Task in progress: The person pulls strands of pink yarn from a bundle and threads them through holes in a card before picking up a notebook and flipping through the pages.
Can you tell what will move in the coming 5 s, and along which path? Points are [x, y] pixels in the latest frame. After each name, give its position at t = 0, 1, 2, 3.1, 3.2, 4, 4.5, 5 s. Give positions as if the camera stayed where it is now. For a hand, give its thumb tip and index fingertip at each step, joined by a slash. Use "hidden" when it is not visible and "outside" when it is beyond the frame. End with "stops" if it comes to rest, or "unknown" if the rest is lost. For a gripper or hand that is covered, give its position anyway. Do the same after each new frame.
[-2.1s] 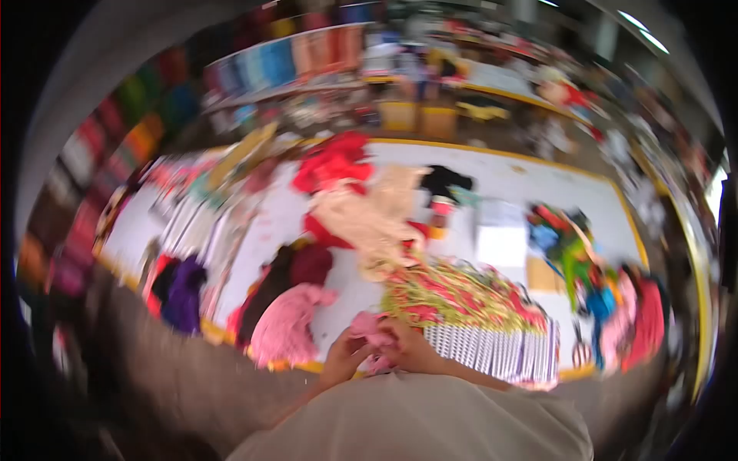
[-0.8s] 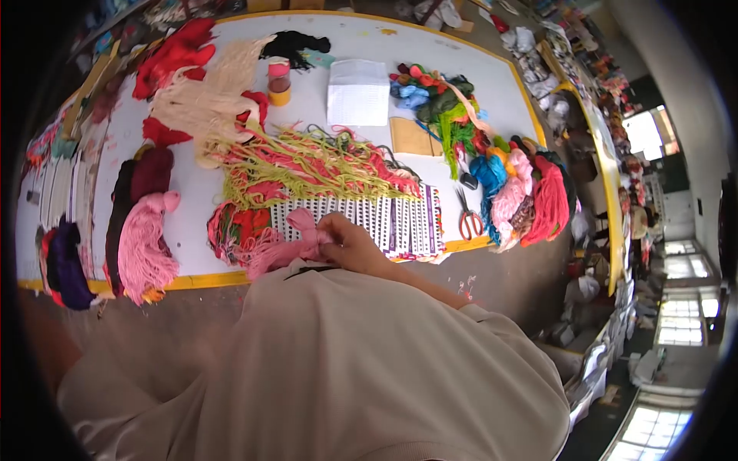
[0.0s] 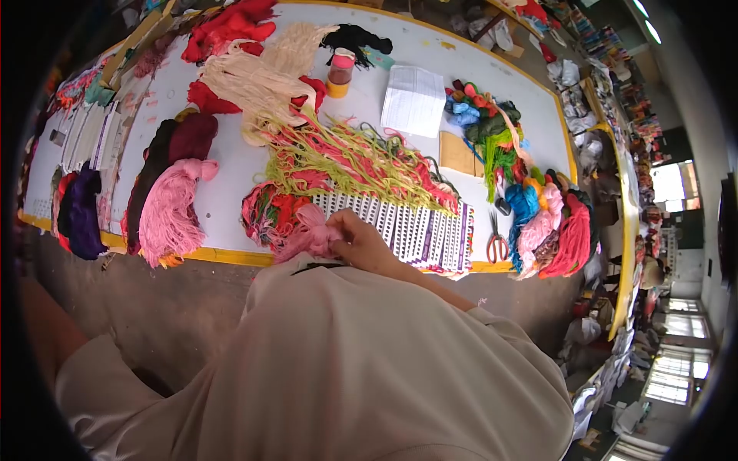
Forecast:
small pink yarn skein: [309, 235] [314, 234] [312, 235] [355, 225] [353, 226] [350, 239] stops
right hand: [335, 246]/[333, 228] [338, 244]/[337, 228] [339, 242]/[340, 229] [363, 237]/[361, 221] [362, 239]/[359, 225] [359, 244]/[353, 229] stops

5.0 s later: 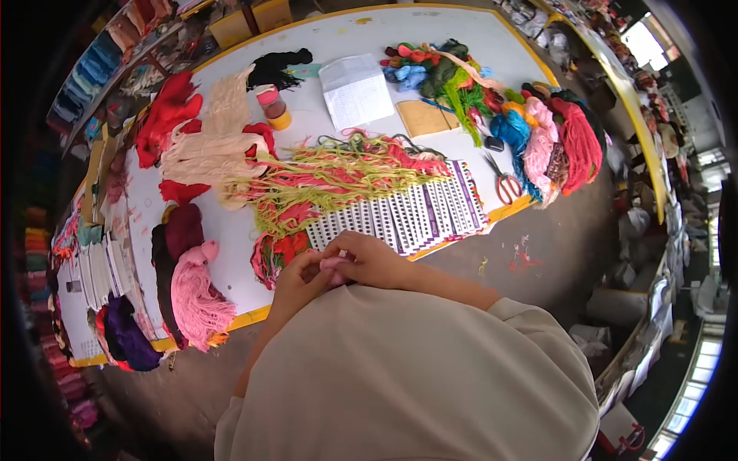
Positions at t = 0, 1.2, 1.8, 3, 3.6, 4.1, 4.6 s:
small pink yarn skein: [333, 270] [332, 266] [333, 268] [321, 271] [330, 282] [320, 292] [334, 281]
left hand: [330, 270]/[330, 258] [328, 270]/[325, 259] [329, 274]/[326, 259] [314, 270]/[310, 263] [327, 279]/[330, 267] [315, 284]/[315, 280] [327, 279]/[324, 272]
right hand: [334, 266]/[330, 258] [330, 263]/[328, 256] [334, 275]/[330, 264] [343, 279]/[336, 267] [340, 282]/[324, 272] [328, 290]/[318, 282] [352, 278]/[339, 270]

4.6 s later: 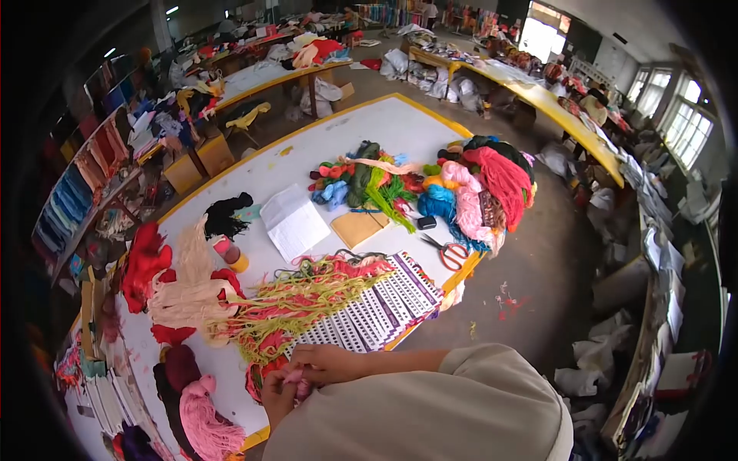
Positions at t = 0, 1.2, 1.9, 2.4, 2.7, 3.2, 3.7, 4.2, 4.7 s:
small pink yarn skein: [297, 383] [296, 372] [288, 380] [223, 388] [225, 397] [164, 411] [165, 391] [176, 389] [199, 426]
left hand: [295, 383]/[291, 378] [293, 366]/[295, 363] [280, 373]/[281, 368] [215, 374]/[211, 367] [215, 395]/[213, 390] [121, 441]/[130, 428] [116, 406]/[118, 386] [128, 388]/[131, 366] [160, 421]/[166, 412]
right hand: [306, 376]/[295, 372] [306, 362]/[295, 353] [304, 385]/[287, 380] [271, 375]/[245, 357] [238, 400]/[231, 396] [240, 381]/[235, 378] [302, 350]/[291, 325] [261, 377]/[260, 370] [268, 397]/[273, 394]

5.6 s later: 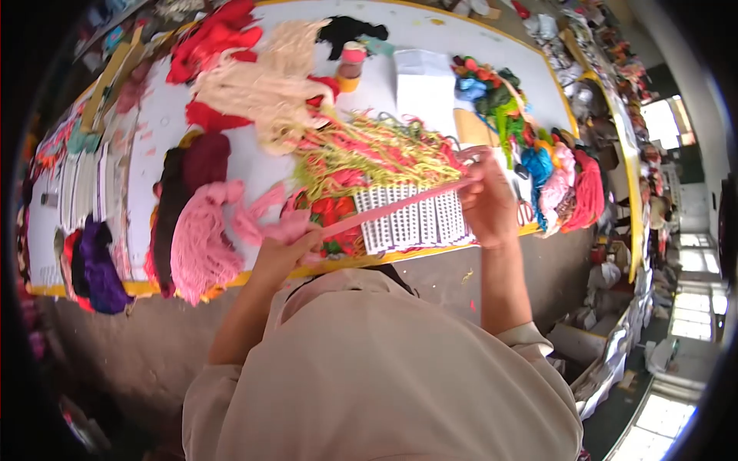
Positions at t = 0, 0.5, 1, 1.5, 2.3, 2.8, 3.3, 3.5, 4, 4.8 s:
small pink yarn skein: [271, 219] [310, 185] [345, 172] [262, 222] [248, 225] hidden hidden hidden hidden hidden
large pink yarn bundle: [203, 240] [203, 240] [203, 240] [197, 243] [202, 233] [237, 204] [337, 139] [401, 160] [441, 136] [446, 131]
thin bunch of pink yarn strands: [398, 205] [566, 102] [501, 78] hidden hidden hidden hidden hidden hidden hidden
left hand: [316, 238]/[320, 237] [335, 183]/[342, 186] [364, 189]/[373, 192] [229, 223]/[219, 217] [230, 173]/[224, 171] [393, 76]/[383, 68] [459, 192]/[455, 184] [530, 204]/[524, 188] [563, 186]/[559, 179] [563, 169]/[562, 159]
right hand: [492, 162]/[481, 153] [623, 79]/[620, 74] [503, 96]/[505, 83] [475, 177]/[473, 164] [446, 263]/[448, 246] [473, 294]/[474, 284] [471, 343]/[472, 341] [464, 338]/[464, 336] [467, 344]/[467, 345] [480, 329]/[475, 331]

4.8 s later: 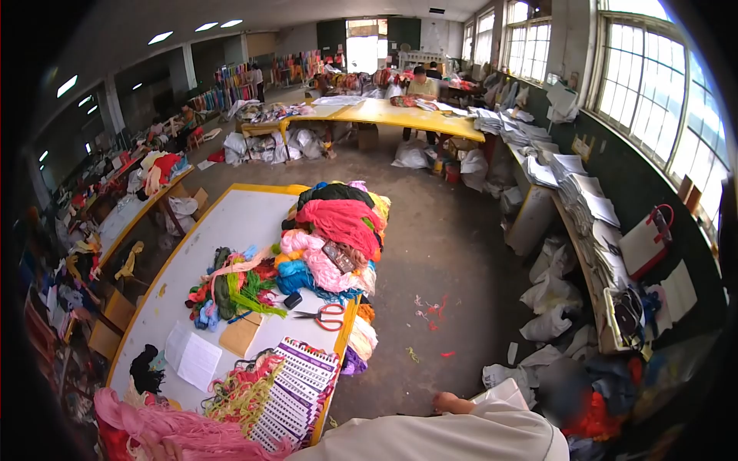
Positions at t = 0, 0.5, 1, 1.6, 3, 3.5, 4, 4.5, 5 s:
large pink yarn bundle: [173, 430] [180, 423] [187, 430] [202, 436] [211, 448] [199, 453] outside outside outside
left hand: [148, 438]/[145, 433] [154, 428]/[154, 427] [161, 433]/[161, 433] [164, 437]/[169, 436] [177, 458]/[179, 451] [203, 460]/[202, 456] unknown
right hand: [432, 404]/[434, 407] [435, 411]/[439, 410] [434, 412]/[436, 411] [438, 416]/[436, 414] [435, 411]/[438, 410] [260, 436]/[244, 424] outside/[160, 451] outside outside/[161, 459]

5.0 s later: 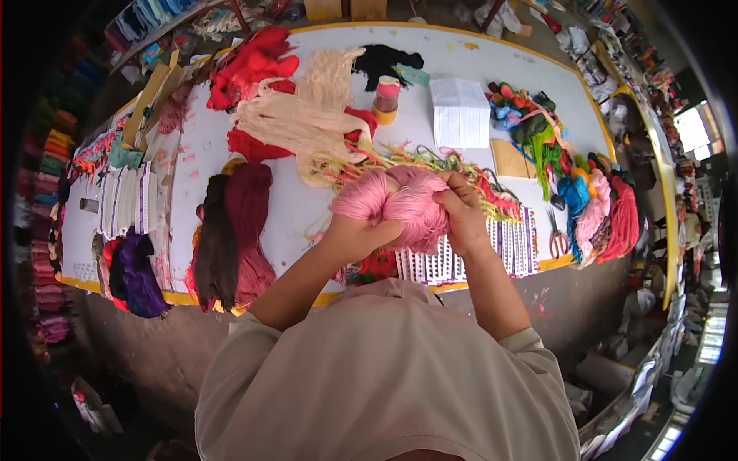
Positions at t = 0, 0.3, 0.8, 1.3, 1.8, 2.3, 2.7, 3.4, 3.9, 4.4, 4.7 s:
large pink yarn bundle: [400, 205] [396, 206] [354, 165] [335, 150] [283, 131] [339, 188] [349, 194] [350, 200] stops
left hand: [399, 225]/[401, 200] [394, 196]/[397, 177] [359, 157]/[362, 137] [278, 91]/[336, 85] [166, 51]/outside [369, 162]/[404, 147] [383, 170]/[418, 164] [381, 178]/[417, 170] [367, 174]/[410, 167] [383, 186]/[409, 178] [383, 182]/[408, 181]
right hand: [437, 196]/[431, 182] [425, 215]/[412, 179] [382, 198]/[375, 169] [356, 126]/[332, 126] [384, 160]/[377, 149] [395, 185]/[394, 177] [401, 194]/[400, 191] [417, 184]/[413, 187] [412, 186]/[408, 183] [407, 193]/[402, 189] [418, 188]/[413, 187]

